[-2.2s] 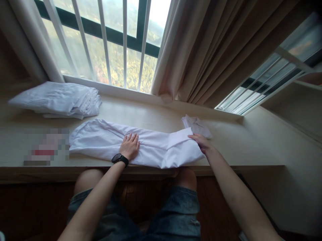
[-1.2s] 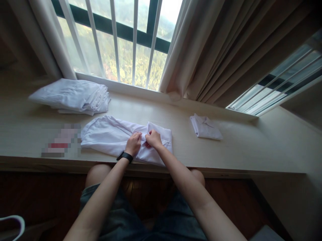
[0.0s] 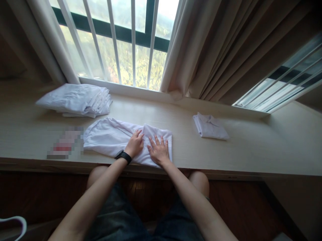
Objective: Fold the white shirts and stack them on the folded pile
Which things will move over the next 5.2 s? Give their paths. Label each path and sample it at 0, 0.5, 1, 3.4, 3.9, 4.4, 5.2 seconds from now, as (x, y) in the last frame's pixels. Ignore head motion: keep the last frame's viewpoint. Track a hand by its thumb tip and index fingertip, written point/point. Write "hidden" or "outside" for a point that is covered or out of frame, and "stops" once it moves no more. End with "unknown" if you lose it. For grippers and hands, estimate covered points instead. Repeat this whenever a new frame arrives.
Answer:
white collared shirt: (129, 141) (130, 139) (130, 141) (161, 148) (163, 149) (160, 149) (161, 155)
left hand: (144, 140)/(147, 134) (152, 137)/(150, 129) (152, 137)/(149, 130) (180, 166)/(179, 154) (154, 152)/(155, 142) (156, 136)/(158, 131) (146, 144)/(143, 145)
right hand: (148, 147)/(150, 137) (157, 140)/(159, 133) (158, 138)/(161, 133) (162, 150)/(158, 142) unknown

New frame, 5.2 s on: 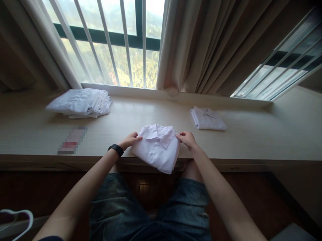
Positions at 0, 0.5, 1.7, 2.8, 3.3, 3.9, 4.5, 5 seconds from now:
left hand: (143, 137)/(140, 139) (150, 130)/(149, 128) (160, 135)/(159, 128) (162, 140)/(160, 131) (162, 140)/(157, 130) (162, 140)/(164, 131) (156, 158)/(160, 149) (141, 154)/(140, 153)
right hand: (176, 136)/(178, 137) (179, 140)/(181, 140) (167, 138)/(171, 131) (163, 143)/(162, 135) (167, 135)/(171, 129) (168, 138)/(171, 131) (173, 166)/(174, 155) (177, 165)/(181, 162)

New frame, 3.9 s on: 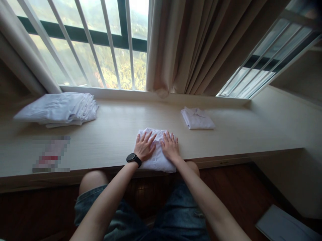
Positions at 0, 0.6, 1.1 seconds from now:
left hand: (155, 145)/(156, 135) (150, 164)/(153, 155) (133, 162)/(133, 161)
right hand: (160, 142)/(163, 134) (167, 171)/(168, 159) (171, 169)/(175, 165)

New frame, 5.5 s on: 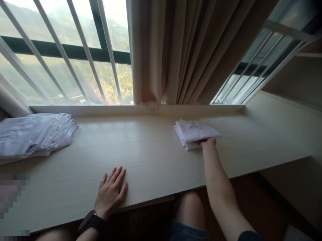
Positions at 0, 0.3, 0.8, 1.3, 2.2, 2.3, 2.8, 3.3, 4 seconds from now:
white collared shirt: (197, 131) (197, 134) (197, 133) (195, 135) (194, 132) (195, 132) (194, 133) (196, 133) (200, 139)
right hand: (201, 129)/(199, 127) (187, 136)/(190, 130) (192, 136)/(195, 132) (190, 139)/(191, 135) (197, 137)/(198, 132) (199, 137)/(198, 132) (196, 130)/(198, 131) (186, 135)/(191, 131) (180, 146)/(178, 139)

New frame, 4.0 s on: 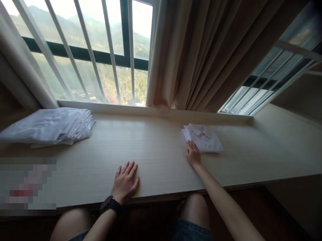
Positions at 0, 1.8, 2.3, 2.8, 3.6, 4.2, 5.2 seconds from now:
white long-sleeved shirt with pocket: (49, 125) (37, 71) (148, 112) (177, 132) (140, 137) (155, 130) (164, 156)
left hand: (138, 176)/(140, 164) outside unknown
right hand: (189, 148)/(187, 142) (173, 155)/(171, 151) (170, 134)/(167, 122) (264, 34)/(264, 43) (230, 78)/(210, 85) outside (293, 116)/(306, 112)

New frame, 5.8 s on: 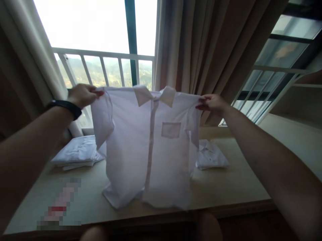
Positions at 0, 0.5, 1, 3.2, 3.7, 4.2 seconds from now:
white long-sleeved shirt with pocket: (150, 147) (157, 145) (148, 181) (146, 179) (149, 181) (142, 181)
left hand: (109, 102)/(102, 102) (79, 144)/(79, 137) (96, 226)/(98, 217) (149, 193)/(149, 182) (146, 188)/(147, 178) (142, 190)/(143, 179)
right hand: (195, 102)/(197, 102) (223, 144)/(219, 139) (200, 210)/(194, 201) (240, 171)/(238, 170) (245, 169)/(237, 166) (191, 131)/(189, 137)

